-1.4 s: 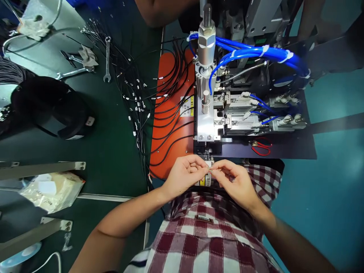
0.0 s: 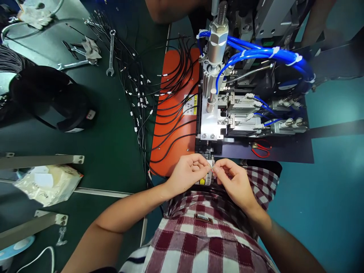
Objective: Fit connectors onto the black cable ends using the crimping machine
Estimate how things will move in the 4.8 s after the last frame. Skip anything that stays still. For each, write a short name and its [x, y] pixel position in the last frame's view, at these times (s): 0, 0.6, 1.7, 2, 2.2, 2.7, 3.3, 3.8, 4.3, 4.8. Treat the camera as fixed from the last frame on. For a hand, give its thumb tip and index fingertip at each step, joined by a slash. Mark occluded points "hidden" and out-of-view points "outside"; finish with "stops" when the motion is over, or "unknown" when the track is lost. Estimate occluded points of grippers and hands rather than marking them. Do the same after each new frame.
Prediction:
black cable with colored wire ends: [212, 168] [211, 167] [211, 151] stops
left hand: [217, 167]/[208, 169] [214, 169]/[210, 171] [201, 154]/[209, 152] stops
right hand: [213, 168]/[214, 172] [213, 166]/[214, 172] [217, 149]/[219, 156] [215, 148]/[216, 153] [215, 149]/[215, 153] [215, 149]/[215, 153] [215, 148]/[215, 152] [215, 149]/[215, 154] [214, 147]/[215, 153] [213, 145]/[212, 149]

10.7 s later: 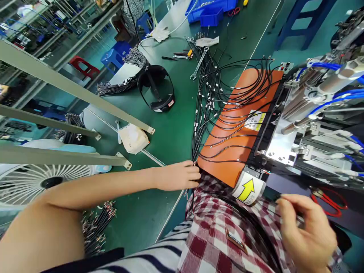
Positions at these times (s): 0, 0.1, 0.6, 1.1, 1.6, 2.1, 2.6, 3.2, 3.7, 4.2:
black cable with colored wire ends: [195, 164] [197, 168] [214, 171] [224, 187] [237, 186] [242, 181] [243, 181] stops
left hand: [193, 183]/[196, 186] [194, 188]/[192, 189] [207, 173]/[214, 173] [224, 190]/[233, 182] [235, 187]/[240, 190] [247, 178]/[245, 180] [247, 177]/[242, 179] [246, 181]/[240, 178] [244, 177]/[244, 180] [247, 178]/[244, 180]

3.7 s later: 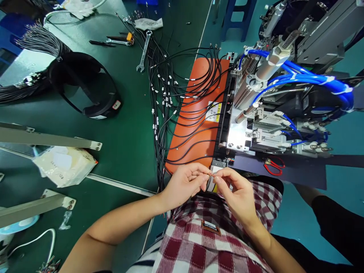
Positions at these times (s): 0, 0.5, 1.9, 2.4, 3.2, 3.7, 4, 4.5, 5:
black cable with colored wire ends: [210, 175] [209, 176] [212, 181] [213, 183] [208, 175] [210, 177] [207, 173] stops
left hand: [211, 175]/[212, 176] [213, 176]/[212, 176] [213, 182]/[211, 183] [211, 186]/[213, 187] [210, 174]/[207, 176] [209, 178]/[207, 180] [207, 170]/[203, 172] [209, 175]/[205, 174] [207, 172]/[204, 173]
right hand: [215, 177]/[214, 179] [214, 180]/[213, 181] [220, 182]/[222, 188] [218, 182]/[220, 189] [212, 177]/[211, 182] [212, 177]/[213, 184] [211, 177]/[209, 180] [209, 180]/[209, 185] [213, 176]/[212, 176]

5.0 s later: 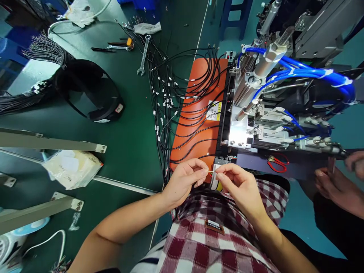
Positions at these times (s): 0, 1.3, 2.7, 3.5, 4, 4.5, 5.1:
black cable with colored wire ends: [210, 172] [211, 175] [209, 177] [209, 174] [205, 180] [208, 176] [207, 174]
left hand: [209, 170]/[207, 171] [213, 173]/[209, 176] [211, 174]/[208, 177] [210, 174]/[207, 175] [209, 174]/[205, 180] [209, 170]/[205, 175] [209, 170]/[204, 173]
right hand: [216, 174]/[215, 175] [215, 177]/[214, 180] [212, 178]/[212, 180] [210, 172]/[211, 179] [207, 183]/[205, 187] [210, 182]/[212, 177] [211, 178]/[210, 181]

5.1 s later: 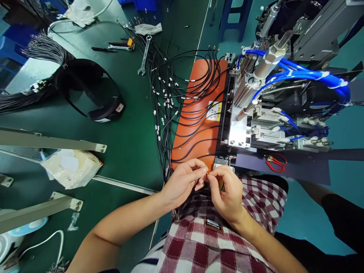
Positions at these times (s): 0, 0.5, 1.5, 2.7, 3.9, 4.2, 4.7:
black cable with colored wire ends: [207, 173] [209, 175] [210, 174] hidden hidden [201, 191] [208, 188]
left hand: [210, 168]/[205, 172] [211, 170]/[207, 174] [213, 172]/[208, 175] [202, 169]/[211, 155] [208, 147]/[214, 141] [199, 197]/[202, 191] [198, 191]/[204, 193]
right hand: [212, 176]/[210, 180] [214, 174]/[213, 178] [214, 177]/[214, 178] [251, 179]/[249, 177] [261, 173]/[256, 172] [266, 182]/[261, 181] [238, 191]/[235, 187]

